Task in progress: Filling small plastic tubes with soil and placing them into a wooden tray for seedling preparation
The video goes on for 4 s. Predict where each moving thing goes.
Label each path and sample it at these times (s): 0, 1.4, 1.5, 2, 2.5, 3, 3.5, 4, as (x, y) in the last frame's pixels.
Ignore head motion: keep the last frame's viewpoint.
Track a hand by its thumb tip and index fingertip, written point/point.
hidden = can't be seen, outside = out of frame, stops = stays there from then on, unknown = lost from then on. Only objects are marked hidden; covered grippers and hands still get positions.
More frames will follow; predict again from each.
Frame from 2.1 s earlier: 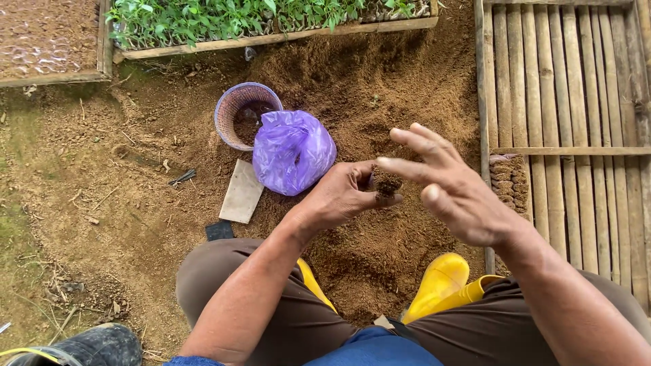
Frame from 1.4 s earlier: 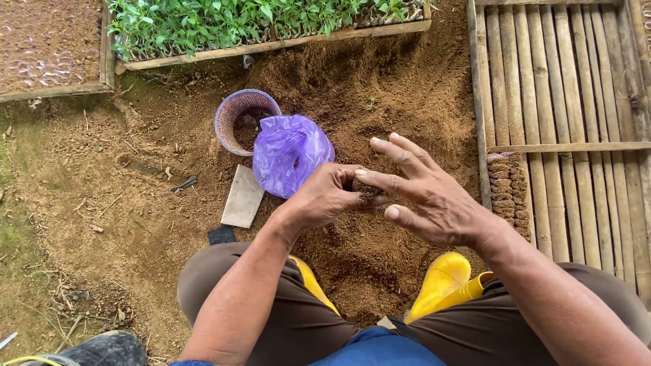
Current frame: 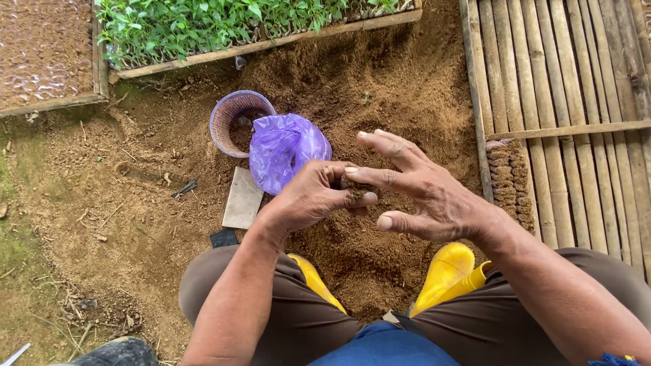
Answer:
small soil-filled plastic tube: (356, 190) (350, 191) (351, 191) (355, 186) (403, 154) (615, 229) (536, 249) (529, 257)
left hand: (375, 199)/(374, 197) (367, 203)/(373, 186) (374, 206)/(373, 167) (364, 203)/(363, 134) (357, 192)/(348, 134) (359, 180)/(346, 145) (368, 197)/(355, 169) (380, 208)/(375, 197)
right hand: (378, 223)/(351, 175) (378, 206)/(354, 166) (379, 193)/(369, 138) (370, 191)/(365, 173) (415, 162)/(421, 150) (611, 238)/(617, 237) (543, 256)/(538, 248) (548, 271)/(525, 246)

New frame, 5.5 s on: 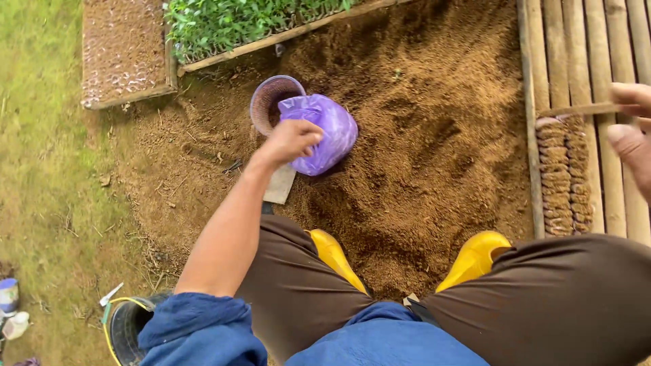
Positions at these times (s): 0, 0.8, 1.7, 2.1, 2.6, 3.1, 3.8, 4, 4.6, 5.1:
empty clear plastic tube: hidden hidden hidden (307, 123) (386, 154) (389, 131) (395, 127) stops
left hand: (320, 141)/(325, 137) (314, 115)/(307, 107) (291, 117)/(299, 126) (314, 113)/(314, 120) (376, 141)/(379, 148) (374, 133)/(379, 125) (380, 140)/(383, 128) (380, 139)/(382, 126) (382, 138)/(386, 126) (387, 141)/(389, 130)
right hand: (610, 129)/(615, 91) (461, 168)/(448, 136) (468, 174)/(459, 144) (457, 152)/(467, 154) (393, 145)/(390, 146) (392, 127)/(391, 134) (404, 124)/(402, 126) (404, 122)/(399, 125) (405, 119)/(399, 125) (401, 122)/(399, 123)

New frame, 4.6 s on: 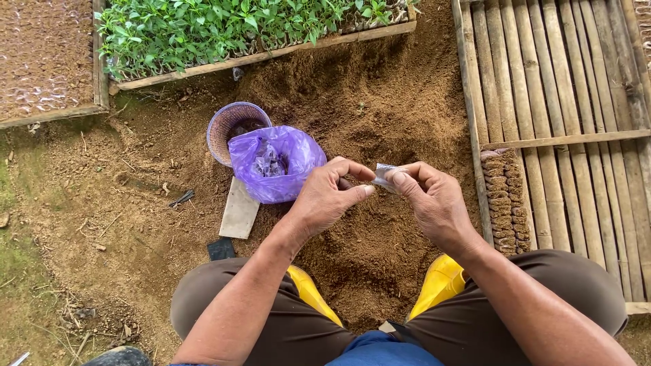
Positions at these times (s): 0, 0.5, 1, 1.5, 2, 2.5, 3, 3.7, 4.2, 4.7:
left hand: (370, 188)/(372, 175) (376, 191)/(375, 179) (376, 188)/(376, 182) (368, 185)/(371, 176) (369, 184)/(369, 172) (374, 180)/(373, 184) (357, 164)/(363, 175) (374, 183)/(374, 170) (378, 188)/(376, 175) (378, 186)/(377, 180)
right hand: (395, 172)/(387, 176) (392, 176)/(389, 175) (387, 181)/(384, 182) (400, 169)/(390, 181) (397, 175)/(394, 177) (404, 183)/(396, 164) (398, 174)/(397, 179) (397, 170)/(392, 179) (392, 177)/(393, 179) (388, 183)/(389, 183)

